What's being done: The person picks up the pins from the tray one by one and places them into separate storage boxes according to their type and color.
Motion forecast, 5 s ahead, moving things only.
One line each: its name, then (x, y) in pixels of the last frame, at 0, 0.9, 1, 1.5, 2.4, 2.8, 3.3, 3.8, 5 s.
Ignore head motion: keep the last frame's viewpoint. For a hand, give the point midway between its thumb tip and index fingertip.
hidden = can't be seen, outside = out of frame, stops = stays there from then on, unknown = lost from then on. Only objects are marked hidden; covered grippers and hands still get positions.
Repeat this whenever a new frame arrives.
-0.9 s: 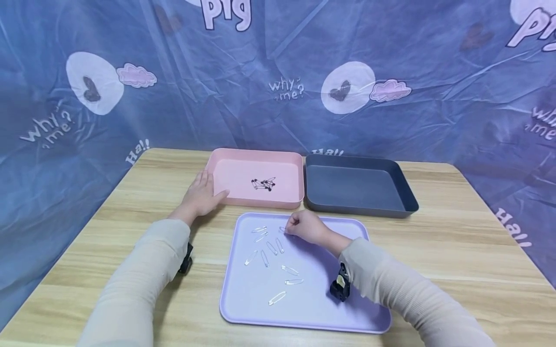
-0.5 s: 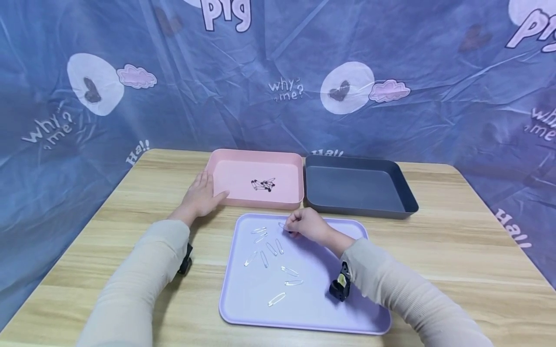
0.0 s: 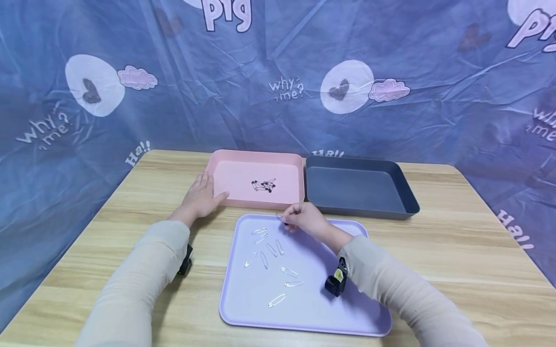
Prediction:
small black safety pin: (281, 218) (277, 194) (277, 191) (269, 184) (264, 186) (265, 187) (265, 188) hidden hidden
right hand: (287, 221) (284, 196) (283, 194) (276, 187) (270, 188) (273, 185) (277, 184) (293, 179) (350, 181)

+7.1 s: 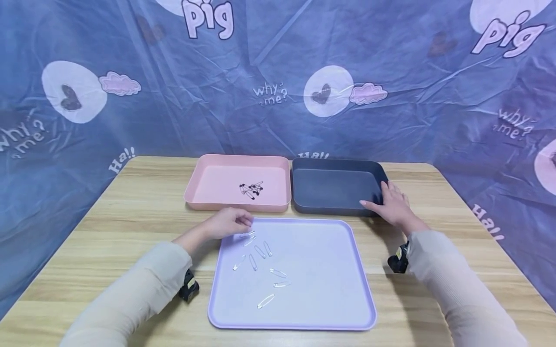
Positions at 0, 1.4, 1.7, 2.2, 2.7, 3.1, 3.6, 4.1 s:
silver safety pin: (248, 232) (248, 235) (251, 234) (261, 224) (273, 215) (282, 206) (289, 196) (301, 191)
left hand: (256, 227) (252, 238) (253, 236) (262, 226) (275, 218) (283, 211) (293, 199) (307, 193)

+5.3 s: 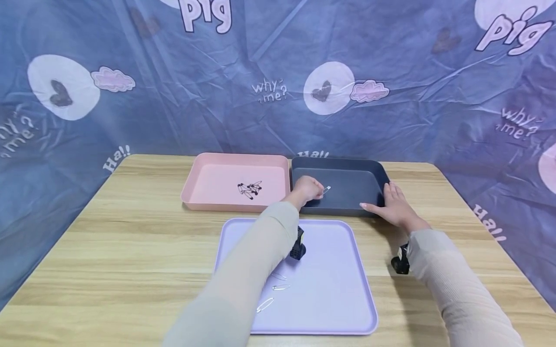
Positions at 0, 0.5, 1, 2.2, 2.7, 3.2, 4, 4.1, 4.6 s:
left hand: (330, 193) (329, 194) (329, 186) (321, 192) (311, 199) (297, 208) (275, 217) (272, 218) (261, 227)

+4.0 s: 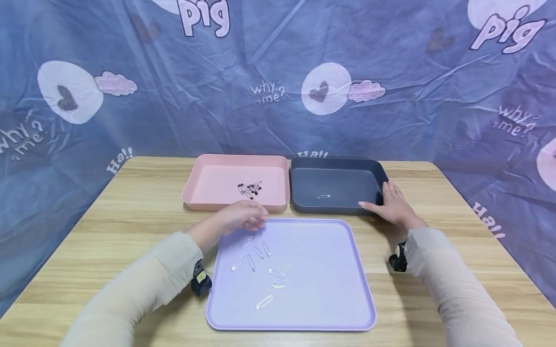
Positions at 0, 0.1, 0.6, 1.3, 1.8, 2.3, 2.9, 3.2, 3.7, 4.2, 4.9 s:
silver safety pin: (249, 242) (249, 242) (249, 242) (250, 241) (252, 241) (253, 234) (263, 223) (272, 218) (292, 206) (306, 196) (321, 185)
left hand: (271, 216) (268, 217) (257, 225) (252, 243) (252, 244) (257, 237) (267, 227) (276, 223) (295, 211) (311, 201) (326, 189)

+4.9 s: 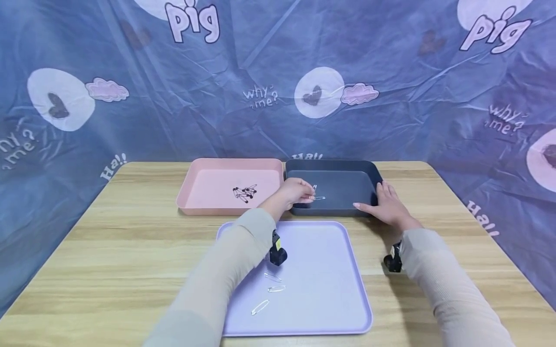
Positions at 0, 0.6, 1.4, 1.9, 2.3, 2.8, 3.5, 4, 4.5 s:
left hand: (320, 192) (322, 188) (321, 190) (323, 183) (320, 183) (314, 192) (297, 203) (284, 212) (276, 221)

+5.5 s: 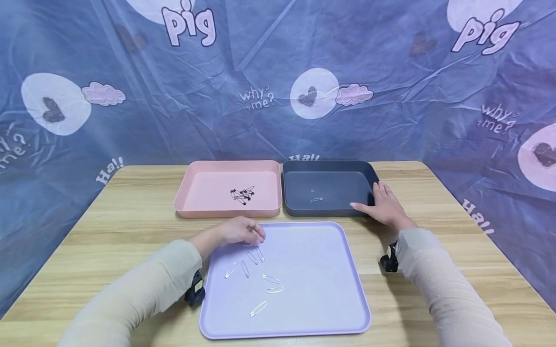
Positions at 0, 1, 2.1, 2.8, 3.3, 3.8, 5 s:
silver safety pin: (260, 254) (264, 252) (270, 227) (282, 202) (301, 193) (315, 184) (324, 185)
left hand: (266, 244) (264, 252) (270, 228) (283, 204) (302, 196) (317, 188) (328, 184)

